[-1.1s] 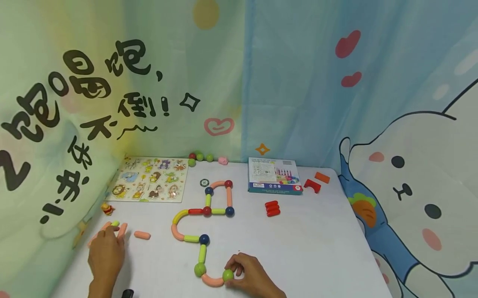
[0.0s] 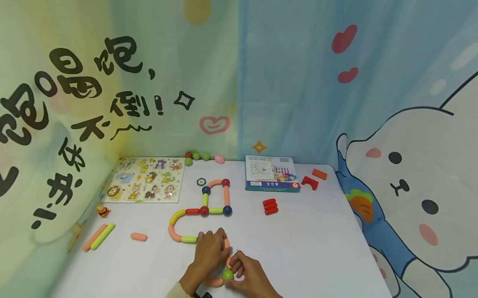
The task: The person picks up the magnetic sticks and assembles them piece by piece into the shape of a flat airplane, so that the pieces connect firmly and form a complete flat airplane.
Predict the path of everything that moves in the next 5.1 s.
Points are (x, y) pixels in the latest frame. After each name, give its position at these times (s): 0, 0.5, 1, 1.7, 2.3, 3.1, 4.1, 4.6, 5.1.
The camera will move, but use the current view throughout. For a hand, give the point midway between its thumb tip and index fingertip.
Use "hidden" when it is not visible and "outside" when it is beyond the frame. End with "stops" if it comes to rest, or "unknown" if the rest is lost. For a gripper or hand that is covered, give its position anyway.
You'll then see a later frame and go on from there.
short pink magnetic stick: (139, 237) (139, 237) (139, 237) (139, 237) (139, 237) (139, 237) (139, 237) (139, 237) (150, 234)
green magnetic ball: (188, 162) (188, 162) (188, 162) (188, 162) (188, 162) hidden (225, 229) (230, 239) (228, 238)
left hand: (235, 241) (236, 241) (218, 231) (207, 236) (205, 205) (198, 162) (234, 224) (234, 231) (165, 225)
right hand: (233, 269) (231, 270) (231, 269) (230, 251) (230, 252) (231, 253) (233, 251) (235, 247) (231, 239)

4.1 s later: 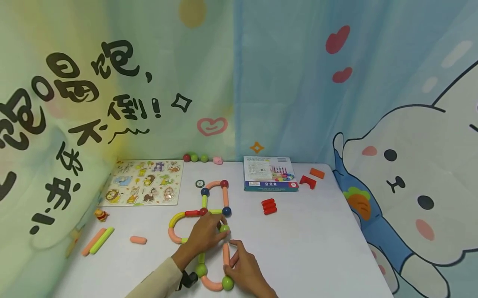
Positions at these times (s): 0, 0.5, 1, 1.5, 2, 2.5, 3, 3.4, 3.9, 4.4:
short pink magnetic stick: (138, 240) (138, 240) (149, 237) (160, 233) (220, 238) (214, 242) (213, 242) (211, 241) (211, 242) (205, 237)
green magnetic ball: (225, 229) (229, 240) (227, 239) (230, 240) (231, 241) (225, 241) (226, 241) (224, 241) (223, 241) (217, 237)
left hand: (234, 224) (233, 231) (164, 227) (173, 229) (226, 234) (221, 237) (215, 237) (212, 236) (209, 237) (202, 233)
right hand: (233, 251) (235, 248) (230, 240) (233, 240) (235, 240) (230, 239) (230, 239) (230, 233) (233, 207) (226, 205)

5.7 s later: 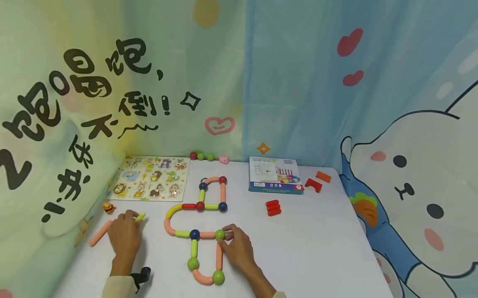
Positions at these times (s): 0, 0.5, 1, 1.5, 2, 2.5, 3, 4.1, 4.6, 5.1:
long lime green magnetic stick: (136, 219) (217, 222) (215, 223) (231, 223) (236, 212) stops
long pink magnetic stick: (101, 233) (101, 233) (101, 233) (101, 233) (101, 233) (101, 233) (103, 231) (217, 222) (235, 226) (230, 232)
left hand: (151, 216) (227, 219) (212, 204) (214, 204) (213, 204) (180, 200) (114, 228) (221, 218) (223, 229) (225, 233)
right hand: (228, 233) (228, 231) (226, 217) (236, 220) (240, 209) (232, 215) (224, 230) (230, 217) (240, 224) (239, 228)

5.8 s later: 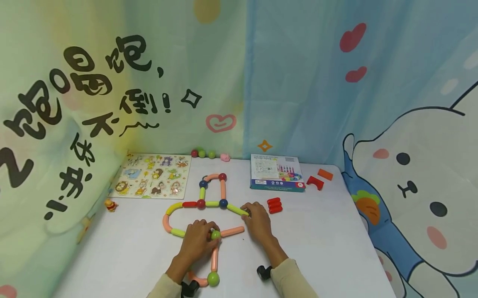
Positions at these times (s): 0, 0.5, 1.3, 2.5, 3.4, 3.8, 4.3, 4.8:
long pink magnetic stick: (214, 258) (207, 261) stops
long lime green magnetic stick: (238, 210) (229, 213) (230, 215) (230, 215) (230, 215) (232, 217) (233, 217) (227, 217)
long pink magnetic stick: (232, 232) (224, 233) (223, 235) (224, 236) (225, 235) (225, 235) (225, 235) (230, 233)
green magnetic ball: (216, 235) (207, 237) (208, 240) (208, 240) (208, 240) (208, 240) (208, 240) hidden
green magnetic ball: (211, 154) (211, 154) (211, 154) hidden (236, 206) (240, 213) (245, 221) (242, 222)
left hand: (226, 233) (218, 235) (212, 190) (223, 161) (245, 202) (238, 214) (238, 214) (237, 229)
right hand: (247, 211) (240, 211) (231, 230) (232, 233) (247, 211) (245, 210) (250, 219) (246, 220)

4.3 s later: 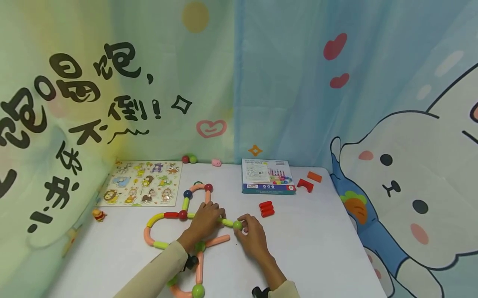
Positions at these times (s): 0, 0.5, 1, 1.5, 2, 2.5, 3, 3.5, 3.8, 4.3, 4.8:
long lime green magnetic stick: (226, 222) (220, 222) stops
green magnetic ball: (238, 225) (235, 226) (230, 230) stops
short red magnetic stick: (265, 204) (265, 204) (265, 204) (265, 204) (265, 205) (247, 213) (238, 225) stops
short red magnetic stick: (267, 209) (267, 209) (267, 209) (267, 209) (267, 209) (267, 209) (267, 209) (261, 213) (253, 211) (242, 239) (238, 240)
left hand: (231, 219) (230, 234) (229, 234) (227, 231) (236, 230) stops
right hand: (243, 223) (239, 224) (236, 227) (239, 224) (268, 201) (253, 211) (244, 222) (262, 211) (257, 211) (245, 236) (242, 238)

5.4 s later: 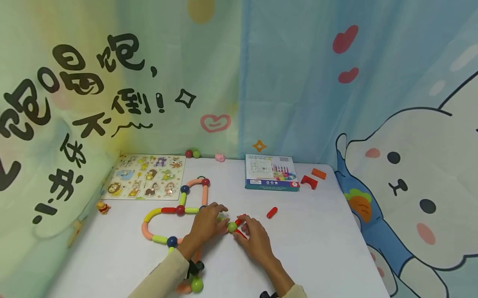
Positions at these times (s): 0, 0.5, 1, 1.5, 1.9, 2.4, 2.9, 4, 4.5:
green magnetic ball: (196, 154) (196, 154) (196, 154) (200, 155) (210, 167) (223, 183) (237, 200) (249, 210) (248, 211)
left hand: (234, 212) (210, 163) (207, 159) (207, 159) (213, 157) (226, 174) (244, 194) (249, 215) (239, 200)
right hand: (242, 225) (237, 225) (238, 227) (237, 227) (238, 227) (239, 226) (251, 209) (252, 207) (251, 213)

